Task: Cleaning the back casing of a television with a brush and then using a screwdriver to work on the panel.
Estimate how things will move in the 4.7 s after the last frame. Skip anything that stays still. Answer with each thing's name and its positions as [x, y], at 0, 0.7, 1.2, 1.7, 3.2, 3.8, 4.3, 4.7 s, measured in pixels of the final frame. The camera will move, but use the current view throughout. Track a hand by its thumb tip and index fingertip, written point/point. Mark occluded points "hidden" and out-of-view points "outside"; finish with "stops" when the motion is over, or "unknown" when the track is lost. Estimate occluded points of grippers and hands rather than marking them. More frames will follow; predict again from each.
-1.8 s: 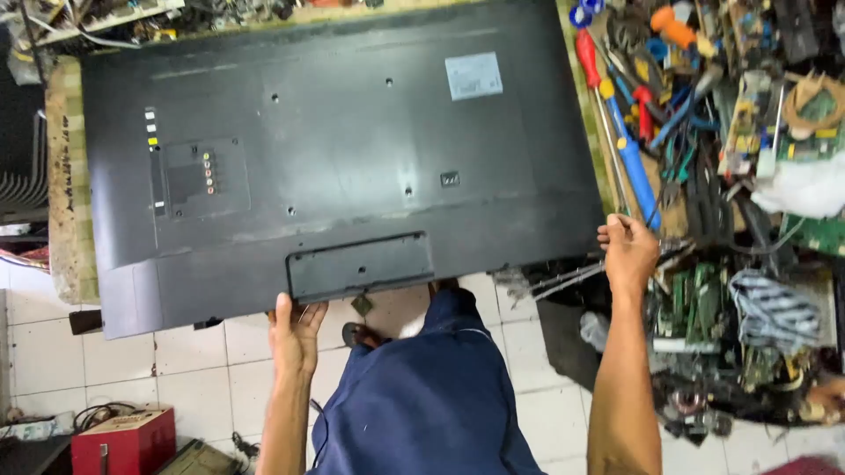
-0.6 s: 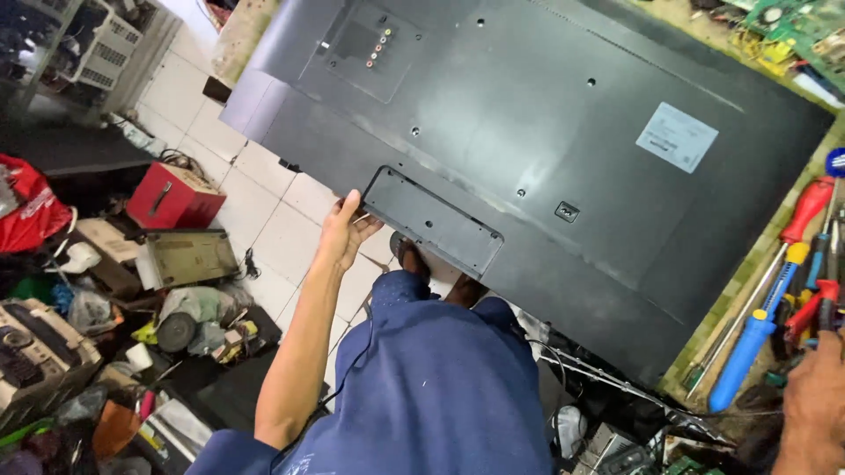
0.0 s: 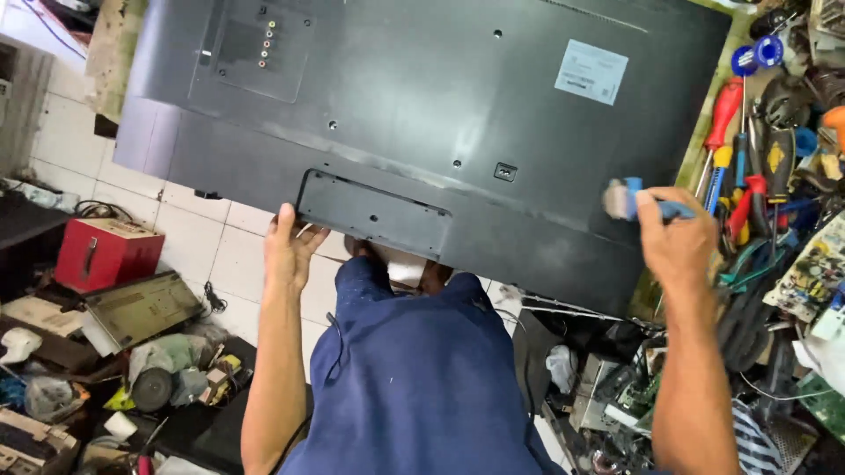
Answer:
blue-handled paintbrush: [642, 202] [256, 77] [233, 74] [631, 209] [266, 88] [350, 127] [665, 240] [685, 330]
left hand: [288, 205]/[295, 203] [272, 206]/[283, 199] [249, 192]/[257, 204] [226, 192]/[234, 210] [219, 176]/[229, 194] [261, 158]/[221, 116] [270, 156]/[235, 120] [262, 153]/[230, 122]
right hand: [646, 195]/[646, 198] [238, 58]/[264, 80] [234, 58]/[248, 74] [621, 181]/[628, 184] [268, 76]/[282, 86] [360, 114]/[362, 130] [682, 226]/[664, 240] [700, 306]/[696, 313]

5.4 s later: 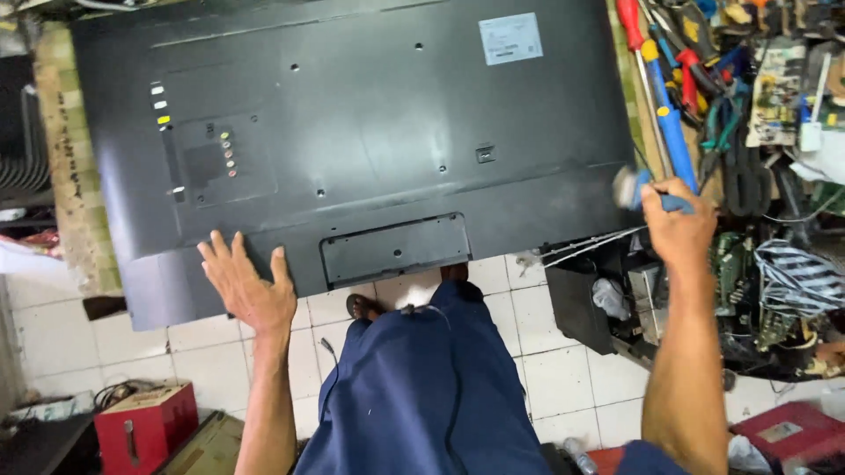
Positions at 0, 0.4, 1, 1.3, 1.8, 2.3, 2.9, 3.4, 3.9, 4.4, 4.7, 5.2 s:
blue-handled paintbrush: [650, 194] [704, 185] [713, 206] [703, 198] [675, 180] [697, 128] [678, 179] [630, 247] [600, 183] [432, 291] [677, 172] [552, 143]
right hand: [660, 192]/[657, 213] [706, 162]/[705, 170] [713, 180]/[714, 197] [720, 186]/[718, 198] [665, 182]/[673, 189] [720, 99]/[699, 122] [674, 182]/[678, 187] [621, 215]/[628, 229] [602, 176]/[597, 201] [443, 276]/[442, 279] [668, 145]/[670, 157] [541, 124]/[553, 133]

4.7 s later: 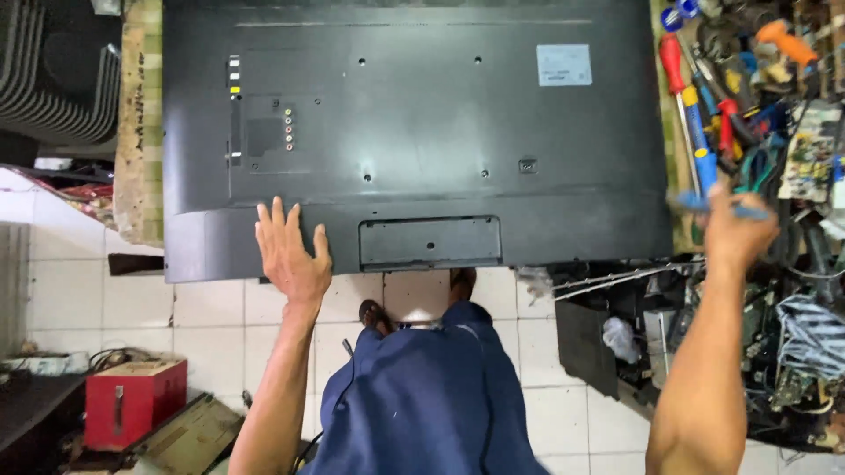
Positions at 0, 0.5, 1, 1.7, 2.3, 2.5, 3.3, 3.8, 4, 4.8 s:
blue-handled paintbrush: [716, 206] [600, 158] [528, 164] [665, 150] outside outside outside outside outside outside
left hand: [319, 224]/[297, 203] [321, 221]/[298, 201] [319, 224]/[297, 204] [319, 218]/[299, 198] [319, 214]/[299, 194] [317, 215]/[297, 195] [310, 213]/[291, 196] [304, 209]/[283, 193] [303, 212]/[285, 194] [307, 217]/[292, 200]
right hand: [710, 179]/[710, 191] [592, 139]/[603, 149] [529, 149]/[534, 152] [664, 122]/[668, 143] outside outside outside outside outside outside

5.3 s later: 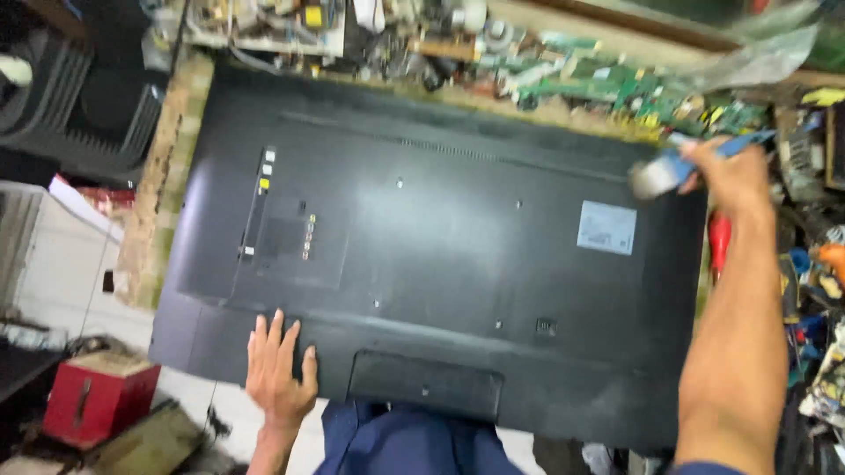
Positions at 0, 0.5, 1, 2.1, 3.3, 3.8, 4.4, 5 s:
blue-handled paintbrush: [689, 162] [635, 138] [492, 86] [201, 176] [210, 251] [287, 23] [276, 246] [278, 279]
left hand: [306, 347]/[295, 325] [304, 349]/[294, 330] [302, 347]/[293, 327] [293, 349]/[283, 332] [293, 354]/[282, 335] [298, 352]/[287, 336] [292, 353]/[284, 335] [293, 360]/[284, 342]
right hand: [680, 142]/[689, 154] [624, 116]/[635, 128] [479, 68]/[500, 97] [168, 198]/[213, 200] [188, 252]/[222, 241] [265, 37]/[307, 46] [251, 258]/[271, 255] [260, 273]/[280, 278]

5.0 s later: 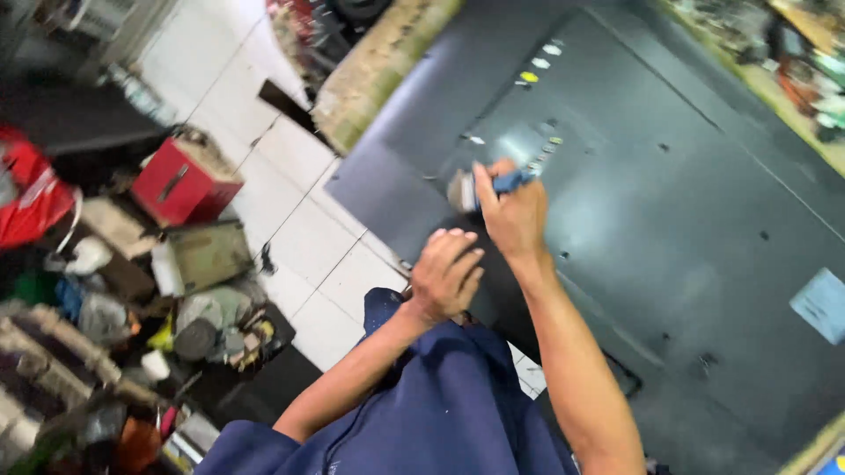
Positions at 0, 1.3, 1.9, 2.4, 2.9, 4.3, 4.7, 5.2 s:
blue-handled paintbrush: [491, 185] [466, 182] outside [825, 136] outside hidden outside outside
left hand: [482, 271]/[482, 250] [483, 265]/[487, 252] [474, 258]/[486, 255] [472, 259]/[485, 255] [481, 255]/[491, 254] stops
right hand: [480, 170]/[491, 184] [466, 168]/[467, 168] outside [823, 99]/[812, 146] outside unknown

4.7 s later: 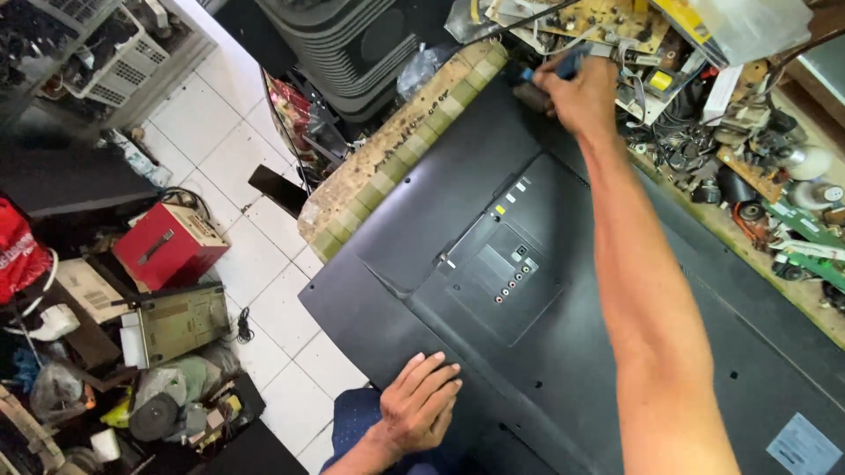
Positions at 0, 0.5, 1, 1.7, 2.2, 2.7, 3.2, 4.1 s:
blue-handled paintbrush: [552, 75] [548, 87] outside outside outside [720, 233] [514, 64] outside
left hand: [449, 393]/[459, 386] [453, 395]/[462, 385] [462, 389]/[467, 376] [463, 384]/[463, 366] [464, 386]/[464, 366] [466, 395]/[472, 377] [451, 389]/[462, 377] [464, 393]/[469, 377]
right hand: [538, 80]/[540, 80] [546, 97]/[546, 92] outside outside outside [712, 230]/[711, 225] [512, 62]/[510, 61] outside

